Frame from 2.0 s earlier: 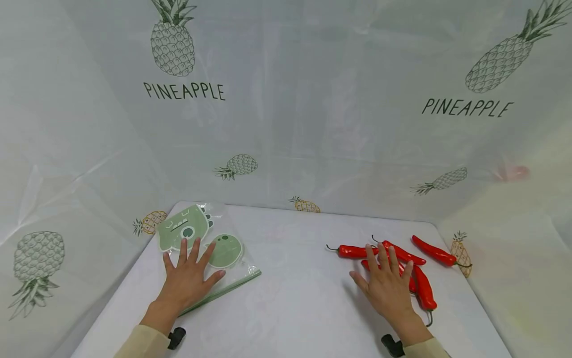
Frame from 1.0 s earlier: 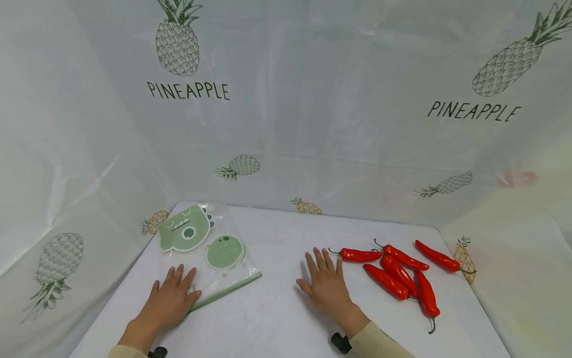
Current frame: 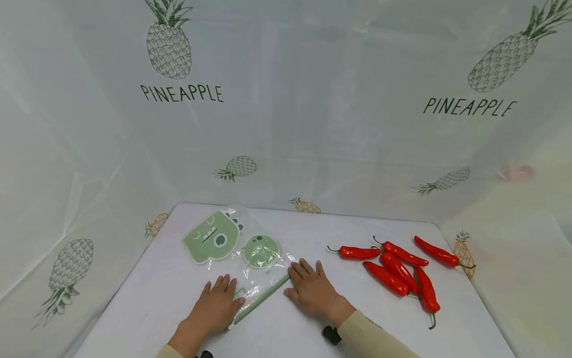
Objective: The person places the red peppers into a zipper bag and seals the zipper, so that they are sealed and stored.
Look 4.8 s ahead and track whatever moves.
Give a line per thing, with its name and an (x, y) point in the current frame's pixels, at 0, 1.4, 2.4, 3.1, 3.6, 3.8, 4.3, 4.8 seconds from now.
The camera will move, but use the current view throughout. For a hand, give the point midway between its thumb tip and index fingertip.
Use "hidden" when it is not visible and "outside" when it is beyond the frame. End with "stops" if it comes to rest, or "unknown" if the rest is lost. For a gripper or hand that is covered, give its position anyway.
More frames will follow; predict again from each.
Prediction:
clear zipper bag with green dinosaur print: (237, 262) (247, 276) (245, 276) stops
left hand: (237, 296) (283, 321) (292, 289) (310, 267) (302, 267) (297, 266) (295, 267) (290, 265)
right hand: (288, 284) (297, 282) (333, 276) (400, 268) (427, 272) (430, 273) (435, 275) (430, 280)

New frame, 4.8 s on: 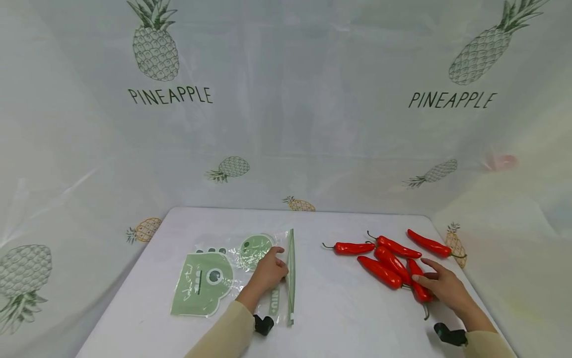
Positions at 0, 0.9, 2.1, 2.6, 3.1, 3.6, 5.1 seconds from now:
red chili pepper: (418, 280) (417, 280) (418, 278) (413, 273) (404, 266) (386, 259) (314, 258)
right hand: (423, 272) (420, 275) (425, 270) (418, 266) (408, 259) (392, 254) (313, 252)

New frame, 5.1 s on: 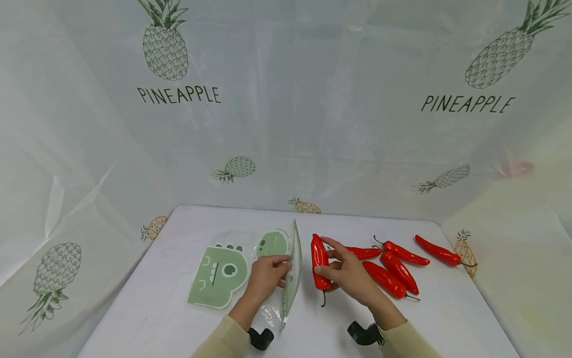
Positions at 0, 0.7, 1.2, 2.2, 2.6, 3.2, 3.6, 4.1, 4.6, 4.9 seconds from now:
clear zipper bag with green dinosaur print: (247, 274) (254, 275) (256, 273) (267, 277) (267, 275) (264, 275) (265, 276) (265, 275) (265, 271) (262, 271)
red chili pepper: (320, 264) (305, 266) (308, 270) (313, 261) (311, 259) (307, 263) (308, 260) (307, 257) (302, 256) hidden
left hand: (293, 265) (298, 264) (298, 261) (304, 274) (305, 276) (302, 260) (301, 257) (300, 256) (293, 251) (291, 249)
right hand: (319, 258) (302, 260) (306, 264) (316, 252) (314, 254) (304, 257) (307, 256) (307, 253) (303, 255) (302, 254)

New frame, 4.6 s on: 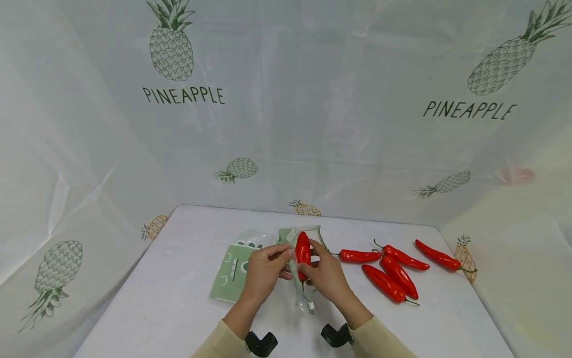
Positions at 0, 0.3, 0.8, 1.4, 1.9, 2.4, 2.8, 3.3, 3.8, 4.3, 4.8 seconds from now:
clear zipper bag with green dinosaur print: (265, 272) (262, 272) (258, 270) (257, 269) stops
red chili pepper: (384, 283) (384, 283) (384, 283) (384, 283) (384, 283) (384, 283) (384, 284) (378, 289) (378, 289) (376, 285) (376, 274)
left hand: (295, 252) (292, 251) (290, 253) (288, 255) (288, 258) (285, 257) (287, 259) stops
right hand: (304, 257) (303, 255) (308, 250) (354, 250) (393, 259) (400, 270) (400, 276) (392, 281) (384, 282) (380, 279) (383, 269)

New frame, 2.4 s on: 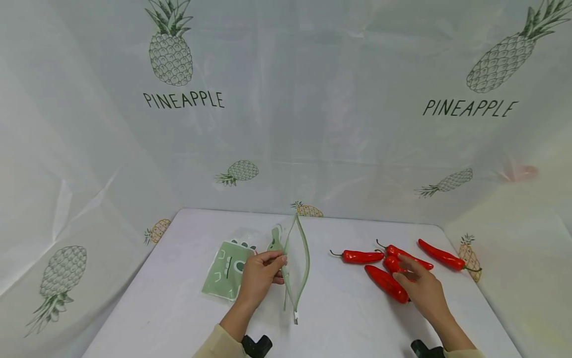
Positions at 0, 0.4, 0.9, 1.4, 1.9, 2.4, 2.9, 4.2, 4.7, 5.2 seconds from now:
red chili pepper: (387, 283) (387, 285) (381, 289) (380, 290) (379, 286) (378, 274) (377, 266) (345, 261) (321, 257) (308, 265)
right hand: (403, 270) (403, 276) (395, 282) (387, 283) (383, 279) (386, 269) (386, 262) (350, 257) (325, 253) (309, 260)

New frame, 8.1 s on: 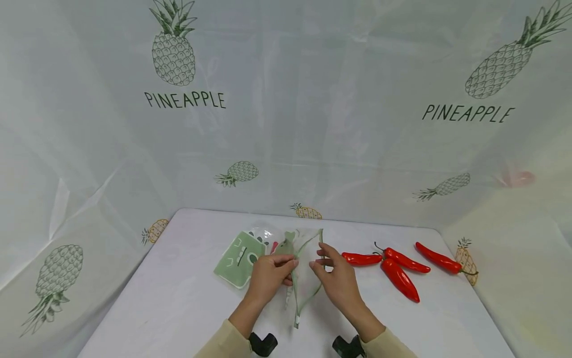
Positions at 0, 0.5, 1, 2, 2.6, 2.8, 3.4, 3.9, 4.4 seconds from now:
red chili pepper: (400, 279) (400, 279) (400, 279) (400, 279) (397, 279) (396, 280) (390, 279) (390, 266) (382, 265)
right hand: (317, 256) (337, 258) (375, 257) (405, 267) (400, 271) (398, 271) (395, 269) (399, 259) (391, 258)

